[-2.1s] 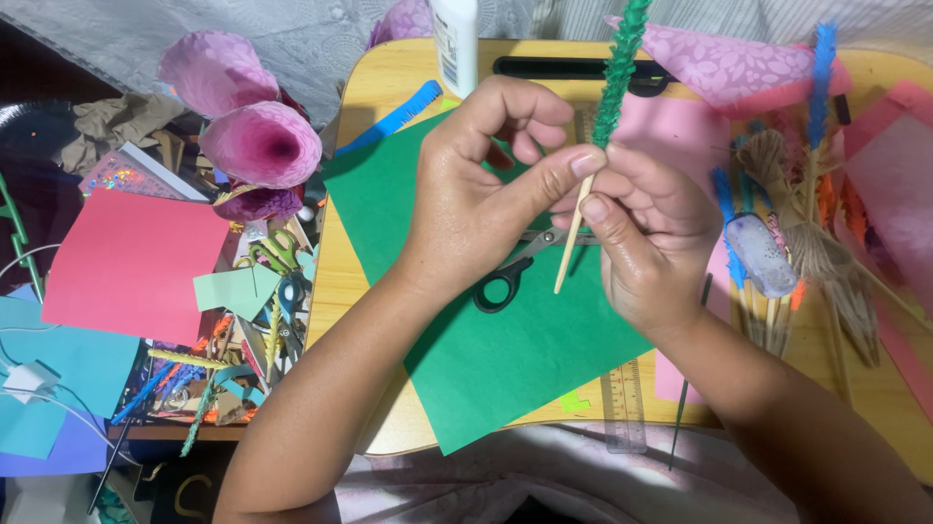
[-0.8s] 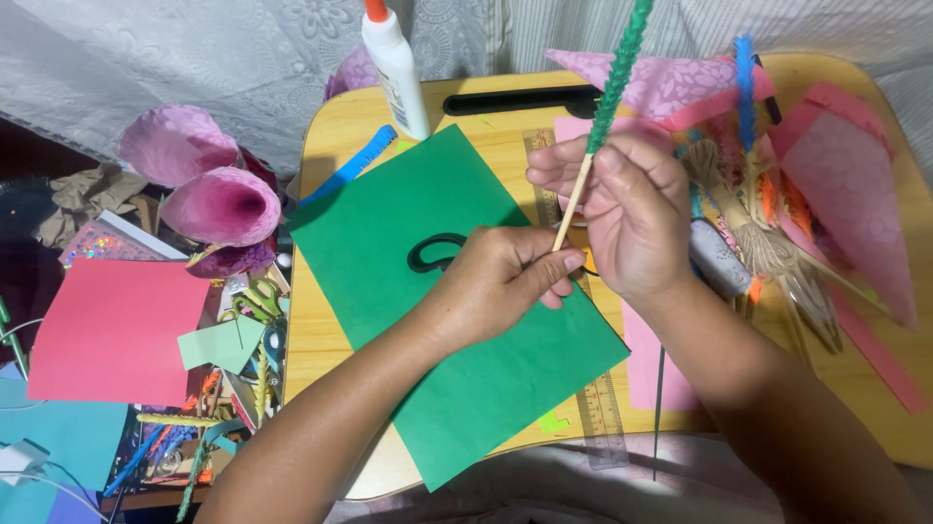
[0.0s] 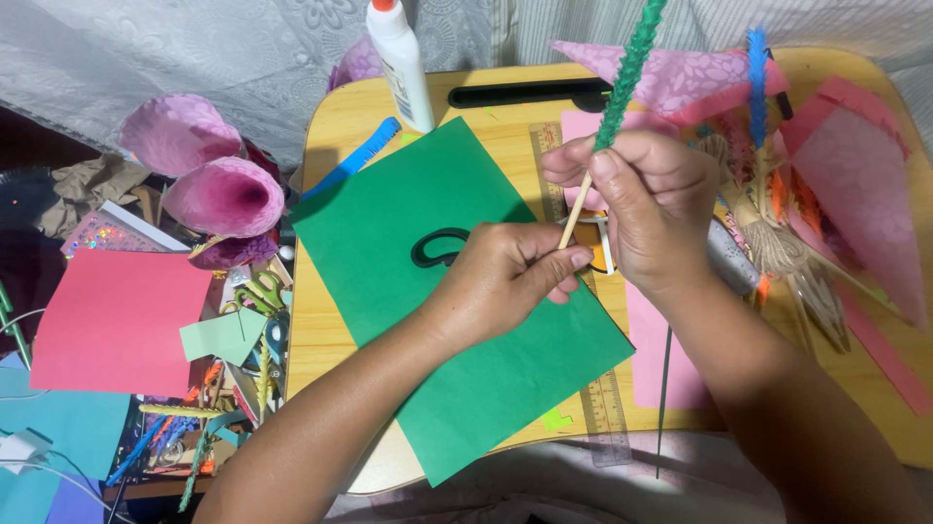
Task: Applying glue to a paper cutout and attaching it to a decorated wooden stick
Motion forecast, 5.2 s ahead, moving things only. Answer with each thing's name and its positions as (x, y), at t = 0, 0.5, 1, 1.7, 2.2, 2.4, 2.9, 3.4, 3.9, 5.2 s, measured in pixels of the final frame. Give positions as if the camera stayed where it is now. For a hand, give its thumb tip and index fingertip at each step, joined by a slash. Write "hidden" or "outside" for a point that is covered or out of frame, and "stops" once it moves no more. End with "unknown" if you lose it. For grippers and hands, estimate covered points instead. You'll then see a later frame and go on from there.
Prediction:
wooden stick wrapped in green frilled paper: (601, 146) (601, 136) (600, 131) (607, 140) (692, 89) (696, 81) (711, 65) (710, 70) (708, 70) (565, 131)
orange and white paper wing cutout: (602, 245) (602, 245) (602, 245) (602, 245) (602, 245) (602, 245) (617, 259) (625, 251) (600, 216) (502, 121)
left hand: (587, 258)/(580, 279) (582, 249)/(579, 279) (577, 242)/(569, 273) (585, 252)/(572, 267) (542, 187)/(490, 229) (538, 205)/(545, 206) (600, 240)/(615, 225) (615, 213)/(638, 187) (559, 177)/(584, 170) (386, 111)/(442, 74)
right hand: (593, 154)/(573, 156) (599, 145)/(577, 139) (599, 151)/(571, 124) (605, 153)/(579, 156) (698, 100)/(668, 117) (696, 92)/(677, 122) (713, 79)/(680, 83) (712, 83)/(678, 88) (708, 84)/(682, 86) (575, 150)/(567, 148)

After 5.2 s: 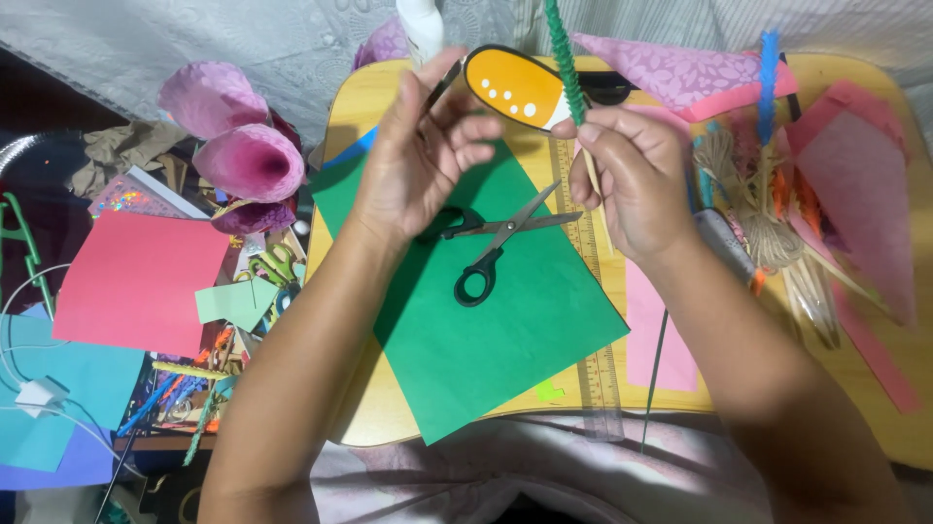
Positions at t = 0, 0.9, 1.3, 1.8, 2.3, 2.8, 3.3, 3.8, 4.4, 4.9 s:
wooden stick wrapped in green frilled paper: (577, 114) (573, 132) (566, 139) (566, 141) (565, 141) (566, 140) (564, 137) (568, 139) (561, 134) (557, 137)
orange and white paper wing cutout: (516, 87) (466, 125) (471, 133) (475, 134) (480, 136) (481, 137) (483, 138) (522, 201) (482, 143) (482, 164)
left hand: (408, 81)/(463, 52) (519, 146)/(511, 127) (521, 153)/(518, 138) (529, 152)/(520, 134) (531, 155)/(522, 139) (534, 155)/(523, 140) (532, 156)/(524, 140) (543, 187)/(557, 164) (528, 159)/(524, 139) (536, 167)/(534, 147)
right hand: (586, 132)/(578, 130) (575, 148)/(558, 145) (568, 156)/(554, 151) (567, 153)/(551, 152) (568, 154)/(554, 147) (566, 153)/(552, 147) (565, 154)/(552, 149) (574, 152)/(561, 147) (565, 157)/(558, 155) (561, 160)/(556, 154)

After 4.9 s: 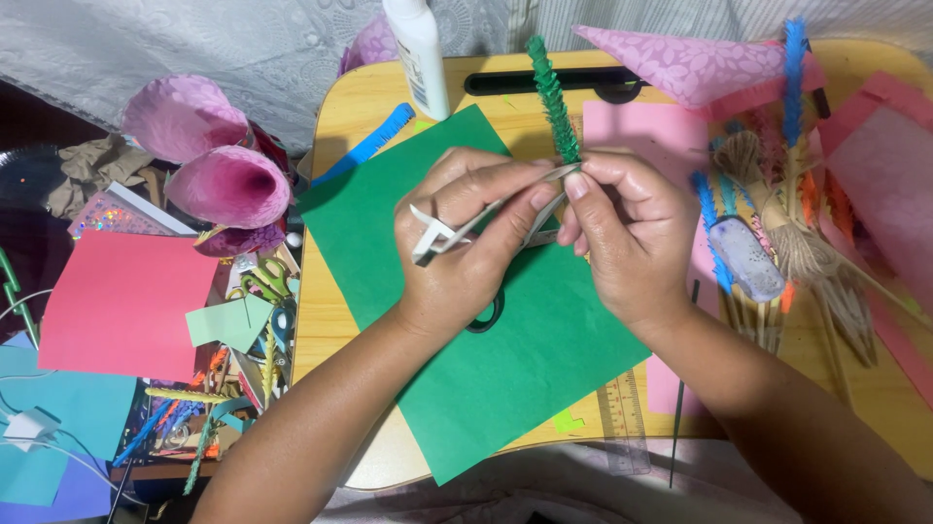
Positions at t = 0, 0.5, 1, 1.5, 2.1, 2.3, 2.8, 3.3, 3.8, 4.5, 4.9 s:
wooden stick wrapped in green frilled paper: (570, 153) (573, 150) (575, 157) (579, 159) (572, 169) (566, 164) (591, 152) (590, 139) (578, 143) (539, 170) (544, 190)
orange and white paper wing cutout: (496, 208) (515, 227) (531, 247) (531, 255) (535, 265) (529, 252) (494, 235) (484, 209) (465, 198) (367, 143) (362, 137)
left hand: (550, 193)/(548, 171) (550, 199)/(553, 170) (536, 218)/(565, 187) (545, 224)/(566, 194) (534, 254)/(572, 203) (536, 226)/(560, 194) (549, 201)/(538, 182) (531, 188)/(527, 175) (519, 181)/(511, 166) (422, 126)/(418, 135) (421, 128)/(416, 141)
right hand: (575, 178)/(568, 170) (581, 172)/(570, 171) (579, 174)/(564, 166) (583, 177)/(578, 167) (583, 180)/(581, 170) (575, 190)/(575, 172) (598, 168)/(590, 192) (588, 160)/(621, 157) (582, 164)/(598, 160) (553, 201)/(554, 182) (562, 218)/(558, 199)

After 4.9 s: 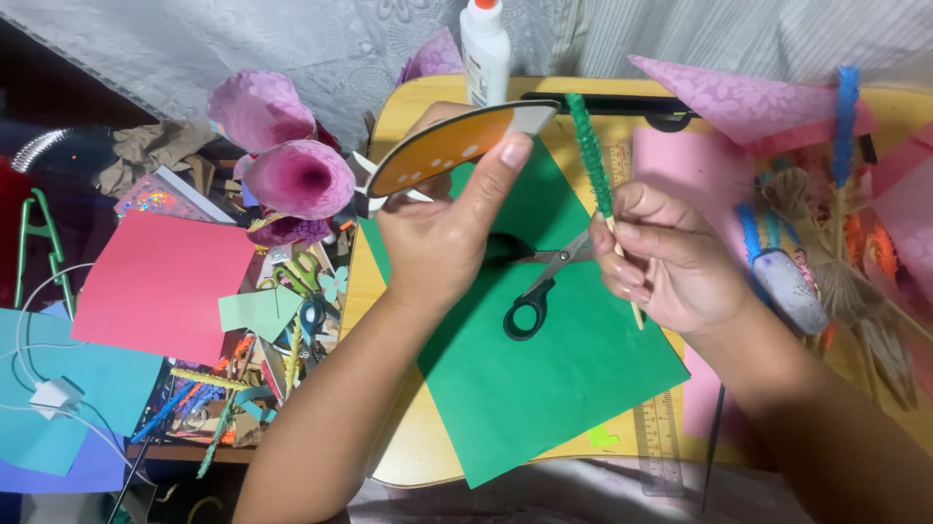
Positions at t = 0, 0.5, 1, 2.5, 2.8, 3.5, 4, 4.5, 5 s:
orange and white paper wing cutout: (458, 143) (472, 151) (468, 148) (471, 133) (447, 121) (459, 122) (445, 122) stops
left hand: (515, 139)/(507, 151) (531, 145)/(530, 132) (526, 147)/(522, 138) (532, 162)/(528, 143) (510, 141)/(506, 121) (516, 148)/(512, 128) (505, 137)/(504, 120) (513, 141)/(509, 124) (504, 136)/(501, 122)
right hand: (620, 237)/(617, 218) (616, 241)/(611, 231) (617, 245)/(604, 225) (614, 235)/(607, 219) (611, 244)/(602, 230) (612, 244)/(600, 231) (608, 236)/(603, 226) (602, 238)/(601, 227) (601, 232)/(602, 215)

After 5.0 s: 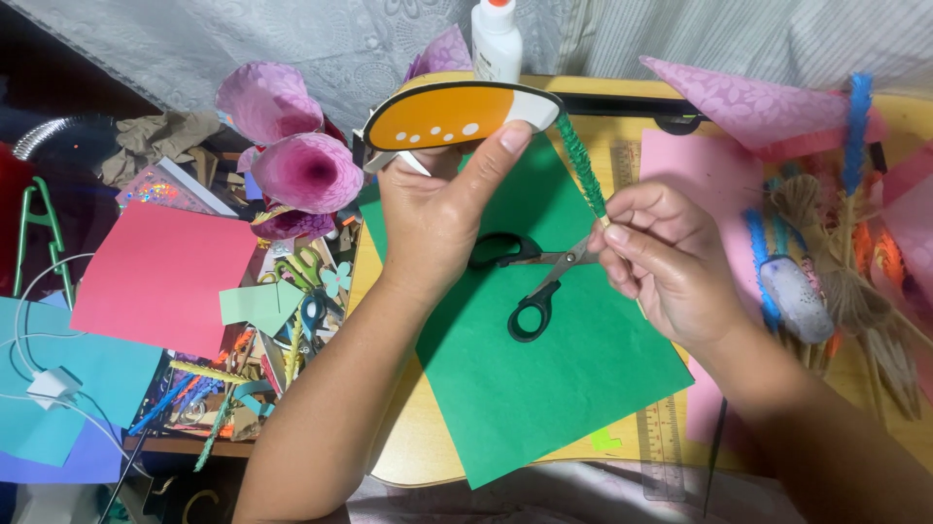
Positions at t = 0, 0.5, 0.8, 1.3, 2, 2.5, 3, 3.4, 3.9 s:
right hand: (609, 233)/(611, 215) (608, 232)/(611, 216) (606, 233)/(610, 216) (608, 227)/(615, 212) (611, 224)/(617, 212) (616, 213)/(630, 201) (614, 220)/(617, 208) stops

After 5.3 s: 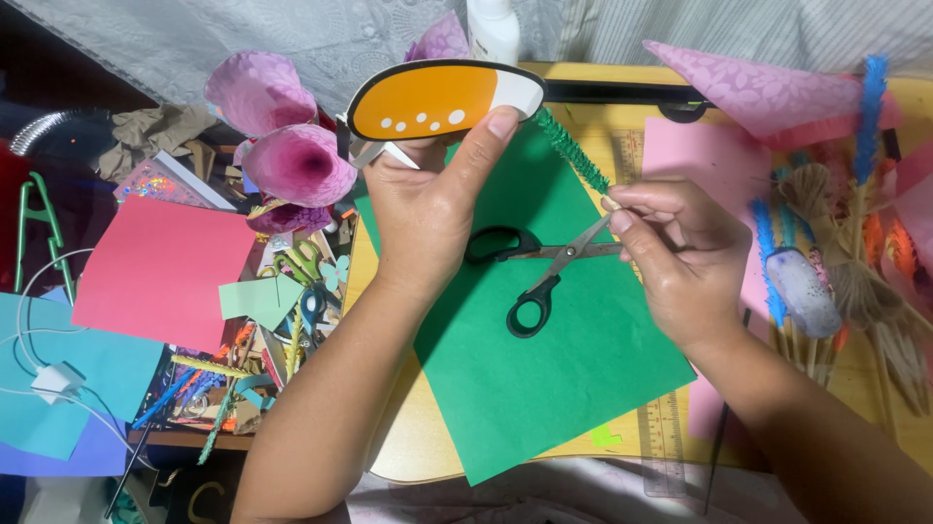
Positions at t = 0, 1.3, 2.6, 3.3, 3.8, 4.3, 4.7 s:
orange and white paper wing cutout: (445, 100) (448, 101) (436, 102) (422, 97) (440, 101) stops

